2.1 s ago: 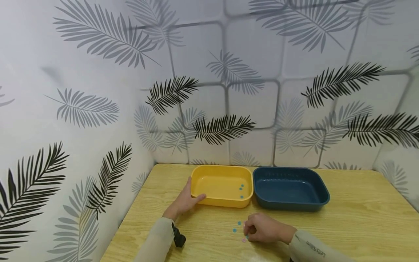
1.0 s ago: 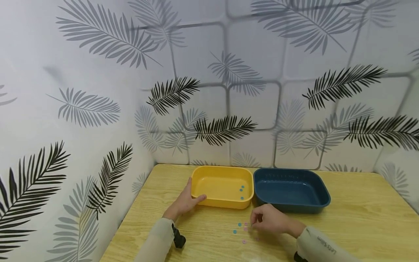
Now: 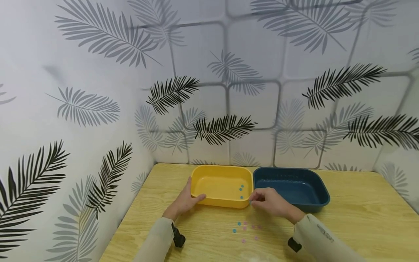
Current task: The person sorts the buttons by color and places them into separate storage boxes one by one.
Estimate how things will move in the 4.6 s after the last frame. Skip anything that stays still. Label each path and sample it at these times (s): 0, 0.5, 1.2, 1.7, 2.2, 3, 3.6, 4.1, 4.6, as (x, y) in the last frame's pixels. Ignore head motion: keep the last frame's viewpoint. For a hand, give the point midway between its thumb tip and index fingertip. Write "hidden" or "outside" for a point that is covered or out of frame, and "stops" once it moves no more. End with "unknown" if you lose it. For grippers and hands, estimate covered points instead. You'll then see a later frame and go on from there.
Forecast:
small blue button: (251, 202) (248, 191) (241, 188) (240, 186) (239, 184) (238, 183) (236, 192) stops
right hand: (248, 196) (246, 186) (240, 184) (239, 182) (238, 179) (236, 179) (236, 178) (238, 180) (238, 195)

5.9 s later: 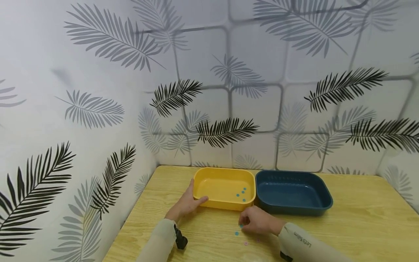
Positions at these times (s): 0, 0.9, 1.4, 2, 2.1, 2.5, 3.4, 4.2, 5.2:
small blue button: (242, 226) (242, 227) (241, 227) (241, 227) (240, 226) (240, 223) (243, 212) (245, 198) (237, 191)
right hand: (240, 219) (239, 220) (239, 220) (239, 219) (239, 218) (239, 215) (241, 204) (242, 192) (236, 186)

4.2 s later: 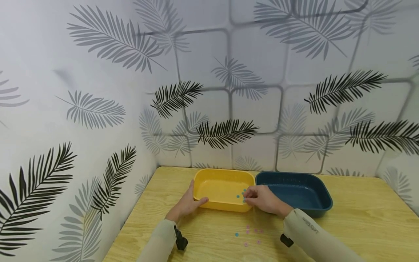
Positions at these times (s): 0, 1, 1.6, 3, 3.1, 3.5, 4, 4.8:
small blue button: (245, 199) (237, 192) (233, 188) (231, 196) stops
right hand: (242, 193) (236, 187) (231, 183) (232, 185) (232, 188) (233, 206) (235, 224) (236, 228)

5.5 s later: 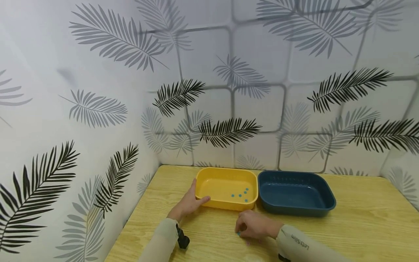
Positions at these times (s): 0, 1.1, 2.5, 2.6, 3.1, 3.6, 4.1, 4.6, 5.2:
small blue button: (239, 234) (239, 231) (245, 200) (245, 198) (244, 192) (241, 189) (240, 186) (240, 184) (239, 182)
right hand: (237, 226) (239, 223) (242, 194) (242, 193) (242, 187) (239, 184) (238, 181) (238, 179) (237, 177)

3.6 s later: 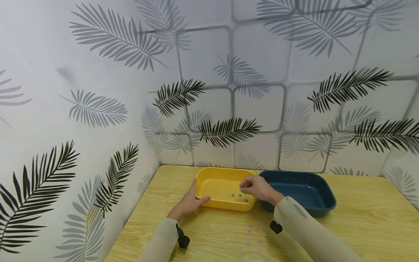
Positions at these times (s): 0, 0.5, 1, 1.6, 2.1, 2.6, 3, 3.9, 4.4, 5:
small blue button: (241, 189) (240, 186) (240, 184) (239, 182) (238, 181) (237, 190) stops
right hand: (239, 184) (238, 181) (238, 179) (237, 177) (237, 176) (238, 176) (245, 180) (299, 185) (309, 182) (313, 185)

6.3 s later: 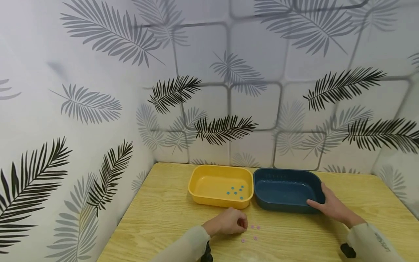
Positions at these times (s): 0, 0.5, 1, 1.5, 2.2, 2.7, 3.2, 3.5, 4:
small pink button: (245, 229) (247, 227) (258, 221) (258, 195) (260, 186) (263, 184) (262, 182) (264, 183) (262, 193)
left hand: (244, 222) (245, 220) (255, 214) (256, 191) (258, 181) (260, 179) (259, 178) (261, 179) (255, 181)

